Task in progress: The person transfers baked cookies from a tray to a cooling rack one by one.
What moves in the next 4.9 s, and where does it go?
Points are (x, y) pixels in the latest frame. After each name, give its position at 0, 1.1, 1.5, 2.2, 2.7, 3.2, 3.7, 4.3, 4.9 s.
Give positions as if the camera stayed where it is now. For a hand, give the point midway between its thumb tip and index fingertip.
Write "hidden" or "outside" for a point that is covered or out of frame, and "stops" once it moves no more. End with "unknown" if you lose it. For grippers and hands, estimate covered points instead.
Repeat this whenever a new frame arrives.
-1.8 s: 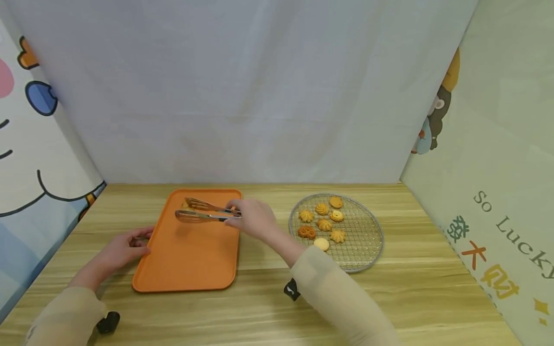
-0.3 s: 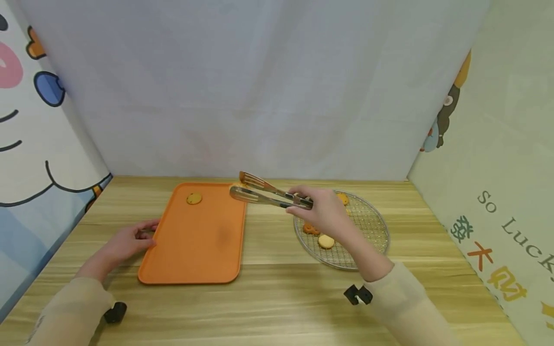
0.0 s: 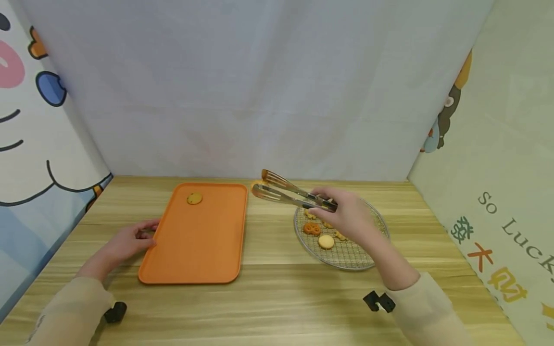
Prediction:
metal tongs: (293, 194) (370, 205) (380, 214) (385, 224) (386, 226) (387, 221) (374, 208) (349, 195) (313, 181)
flower-shaped butter cookie: (258, 185) (334, 192) (345, 200) (356, 220) stops
right hand: (304, 202) (373, 212) (383, 220) (388, 229) (389, 230) (388, 226) (377, 215) (352, 203) (320, 190)

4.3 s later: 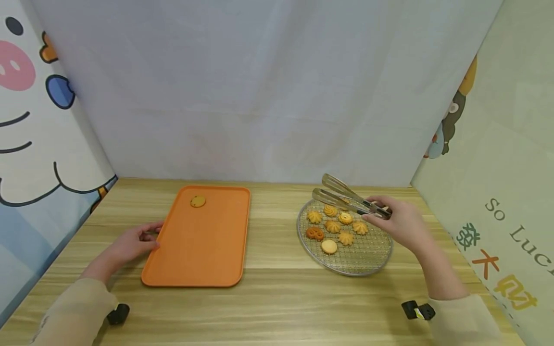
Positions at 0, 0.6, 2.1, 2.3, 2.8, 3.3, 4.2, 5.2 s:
metal tongs: (352, 199) (316, 185) (241, 186) (234, 190) (222, 200) (216, 204) (216, 203) (224, 196)
right hand: (355, 207) (324, 194) (252, 193) (246, 197) (233, 205) (227, 207) (227, 208) (238, 200)

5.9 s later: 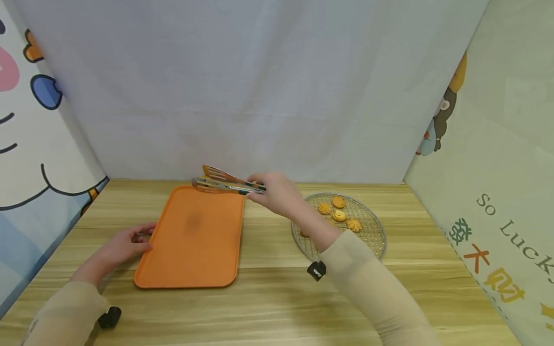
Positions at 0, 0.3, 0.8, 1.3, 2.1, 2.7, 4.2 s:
metal tongs: (229, 183) (240, 178) (269, 170) (308, 170) (362, 194) (383, 225) (386, 235)
round chocolate chip cookie: (201, 181) (210, 177) (235, 163) (269, 159) (322, 187) (347, 224) (343, 255)
right hand: (245, 189) (256, 184) (283, 179) (318, 180) (369, 200) (387, 227) (387, 235)

